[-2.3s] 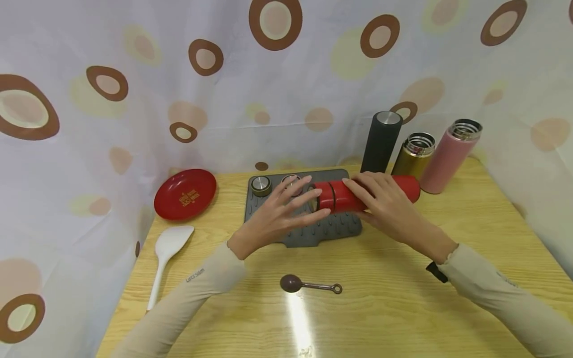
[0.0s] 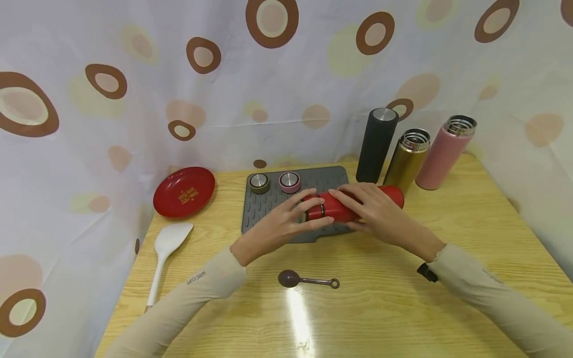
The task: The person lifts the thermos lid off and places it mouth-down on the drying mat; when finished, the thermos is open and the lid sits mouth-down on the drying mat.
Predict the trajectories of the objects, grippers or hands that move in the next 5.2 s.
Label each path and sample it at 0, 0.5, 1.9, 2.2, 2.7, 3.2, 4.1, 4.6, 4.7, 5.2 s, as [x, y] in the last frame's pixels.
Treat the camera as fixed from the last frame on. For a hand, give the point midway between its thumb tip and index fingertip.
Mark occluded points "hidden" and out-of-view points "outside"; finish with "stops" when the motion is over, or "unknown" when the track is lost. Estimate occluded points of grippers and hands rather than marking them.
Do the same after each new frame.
red thermos body: [363, 203] [358, 203] [362, 206] [362, 203] [367, 201] [363, 204] [366, 201] [370, 196] [371, 197] [393, 184]
red thermos lid: [313, 209] [304, 211] [313, 205] [307, 203] [317, 200] [312, 200] [318, 201] [319, 190] [319, 193] [303, 196]
left hand: [320, 218] [319, 203] [316, 211] [319, 199] [321, 213] [324, 192] [324, 203] [328, 189] [328, 193] [312, 196]
right hand: [343, 210] [338, 211] [344, 209] [344, 207] [349, 205] [344, 206] [349, 201] [351, 197] [353, 199] [393, 184]

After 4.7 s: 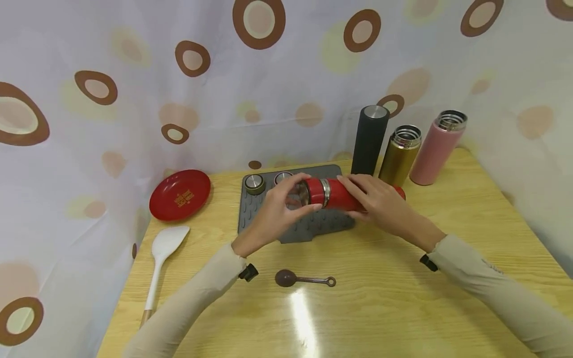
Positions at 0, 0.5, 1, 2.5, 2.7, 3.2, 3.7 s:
red thermos body: [364, 195] [385, 181] [426, 177] [435, 171] [434, 171] [433, 171] [429, 170]
red thermos lid: [312, 193] [296, 196] [299, 195] [315, 179] stops
left hand: [320, 192] [305, 195] [308, 194] [326, 181] stops
right hand: [346, 197] [385, 182] [427, 166] [438, 160] [439, 160] [446, 153] [431, 91]

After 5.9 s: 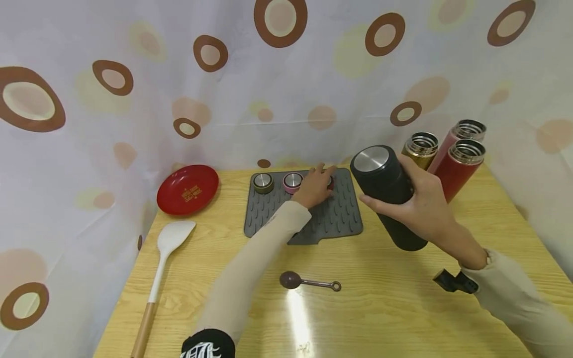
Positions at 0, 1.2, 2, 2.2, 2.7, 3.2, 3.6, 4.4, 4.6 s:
black thermos lid: hidden [318, 213] [323, 218] [317, 218] [328, 220] [325, 219] [333, 216] [323, 215] [329, 213]

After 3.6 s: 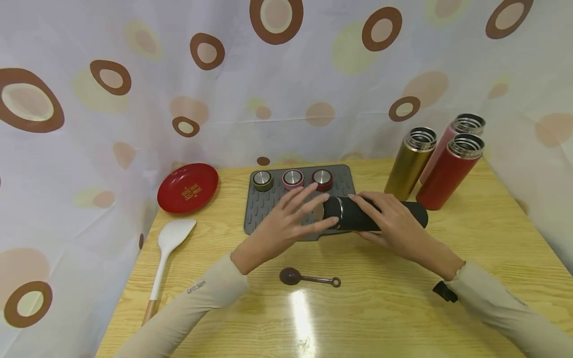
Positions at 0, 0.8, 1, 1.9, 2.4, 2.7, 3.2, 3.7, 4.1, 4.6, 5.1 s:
black thermos body: [383, 215] [380, 211] [381, 210] [381, 212] [375, 211] [374, 209] [372, 212] [375, 211] [370, 213] stops
black thermos lid: [331, 213] [322, 212] [327, 210] [325, 211] [317, 210] [316, 207] [319, 213] [318, 211] [314, 214] [317, 213] [312, 205]
left hand: [328, 219] [333, 205] [332, 223] [335, 221] [326, 210] [328, 206] [323, 215] [326, 219] [322, 215] [329, 217] [322, 205]

